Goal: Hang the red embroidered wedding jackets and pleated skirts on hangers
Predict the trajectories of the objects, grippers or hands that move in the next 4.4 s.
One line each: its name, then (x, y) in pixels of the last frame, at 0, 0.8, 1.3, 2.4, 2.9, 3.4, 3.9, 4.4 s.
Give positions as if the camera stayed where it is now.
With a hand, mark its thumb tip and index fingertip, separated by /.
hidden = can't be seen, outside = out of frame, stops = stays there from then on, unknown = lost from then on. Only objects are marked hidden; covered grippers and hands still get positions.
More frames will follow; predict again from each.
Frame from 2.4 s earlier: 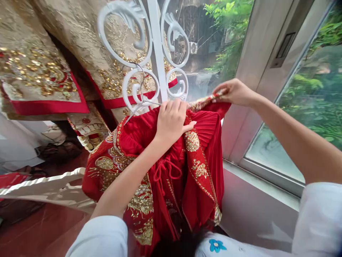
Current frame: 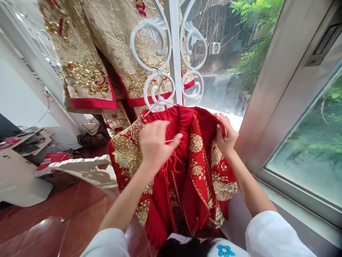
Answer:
red jacket with gold embroidery: (139, 168) (155, 173) (149, 168) stops
red pleated skirt with embroidered panels: (179, 168) (191, 166) (190, 161) (188, 156) (188, 154) (190, 155) (187, 154) (188, 153)
left hand: (176, 133)/(168, 123) (210, 108)/(208, 99) (201, 104)/(199, 106) (206, 94)/(198, 95) (204, 90)/(201, 93) (203, 92)/(199, 97) (205, 94)/(203, 100) (204, 94)/(198, 97)
right hand: (219, 126)/(214, 117) (235, 108)/(235, 111) (204, 139)/(208, 149) (217, 117)/(221, 121) (223, 120)/(225, 120) (219, 105)/(215, 113) (244, 145)/(246, 130) (238, 158)/(236, 149)

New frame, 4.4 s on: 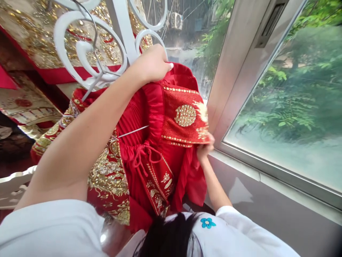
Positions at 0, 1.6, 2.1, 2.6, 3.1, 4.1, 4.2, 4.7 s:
red jacket with gold embroidery: (110, 171) (145, 147) (148, 154) (139, 155) (139, 153) (137, 148) (138, 152) (138, 157)
red pleated skirt with embroidered panels: (158, 143) hidden (136, 186) stops
wire clothes hanger: (103, 74) (108, 74) (110, 77) (103, 77) (101, 76) (98, 61) (99, 64) (106, 75)
right hand: (205, 138)/(203, 130) (176, 155)/(163, 143) (175, 108)/(174, 98) (170, 110)/(168, 98) (163, 103)/(164, 107) (162, 86)/(166, 94) (161, 90)/(166, 98) (153, 95)/(150, 87)

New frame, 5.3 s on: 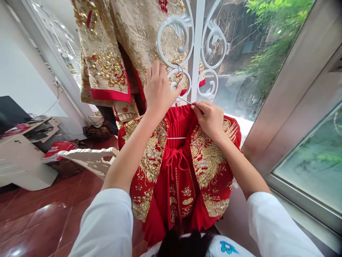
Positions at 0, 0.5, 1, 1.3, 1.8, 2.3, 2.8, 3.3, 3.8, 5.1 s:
red jacket with gold embroidery: (181, 161) (180, 158) (181, 158) (181, 160) (181, 160) (183, 158) (183, 153) (188, 152) (184, 155) (187, 165)
left hand: (185, 78)/(172, 75) (181, 81)/(172, 82) (178, 79)/(170, 82) (179, 80)/(171, 76) (179, 78)/(171, 82) (169, 156)/(153, 149) (162, 173)/(157, 173) (170, 181)/(170, 190) (149, 183)/(150, 184) (122, 133)/(121, 152)
right hand: (193, 106)/(191, 111) (195, 104)/(193, 109) (194, 100)/(193, 106) (194, 102)/(192, 106) (194, 102)/(192, 106) (193, 152)/(212, 131) (220, 162)/(218, 155) (205, 166)/(203, 162) (213, 170)/(217, 181) (171, 115)/(170, 119)

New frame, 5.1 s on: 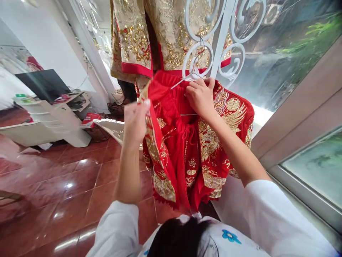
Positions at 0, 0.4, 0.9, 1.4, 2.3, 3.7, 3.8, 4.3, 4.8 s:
red jacket with gold embroidery: (195, 136) (190, 131) (186, 132) (190, 129) (188, 128) (191, 120) (190, 118) (171, 122) (182, 122)
wire clothes hanger: (191, 75) (193, 74) (192, 73) (190, 115) stops
left hand: (149, 98)/(146, 114) (202, 132)/(190, 142) (133, 97)/(129, 109) (164, 119)/(163, 112) (169, 125)/(178, 115) (166, 166)/(152, 162) (162, 166)/(155, 164) (124, 160)/(122, 170) (135, 172)/(144, 175)
right hand: (187, 92)/(186, 96) (191, 91)/(187, 93) (203, 82)/(201, 89) (221, 102)/(219, 95) (215, 101)/(203, 88) (209, 163)/(213, 170) (227, 164)/(231, 172) (285, 156)/(278, 158) (250, 165)/(251, 172)

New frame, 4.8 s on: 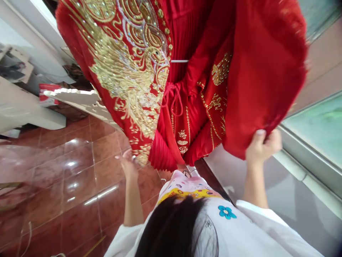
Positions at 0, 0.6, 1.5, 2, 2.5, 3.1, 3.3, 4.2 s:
red jacket with gold embroidery: (168, 79) (180, 73) (180, 84) (179, 90) (178, 89) (177, 91) (177, 91) (176, 88)
left hand: (120, 152)/(133, 153) (152, 151)/(154, 149) unknown
right hand: (258, 130)/(256, 136) (205, 142)/(208, 146) (202, 150)/(204, 149) (204, 154)/(205, 149) (192, 161)/(197, 152) (188, 155)/(191, 150) (188, 156)/(191, 151) (186, 154)/(189, 153)

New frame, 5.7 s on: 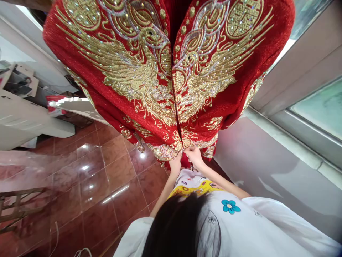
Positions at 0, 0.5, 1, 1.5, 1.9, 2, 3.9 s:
left hand: (182, 150)/(174, 146) (179, 146)/(174, 143) (180, 149)/(177, 149) (184, 150)/(181, 149) (183, 151)/(181, 148) (183, 151)/(181, 148) (179, 151)/(177, 152)
right hand: (184, 151)/(186, 154) (179, 138)/(180, 144) (186, 153)/(186, 154) (187, 154)/(187, 157) (185, 154)/(187, 160) (185, 154)/(188, 160) (190, 157)/(194, 156)

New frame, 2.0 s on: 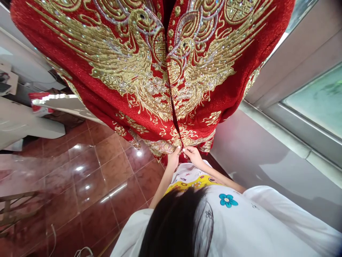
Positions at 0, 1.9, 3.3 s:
right hand: (182, 149)/(185, 155) (187, 152)/(191, 151) (187, 148)/(188, 147)

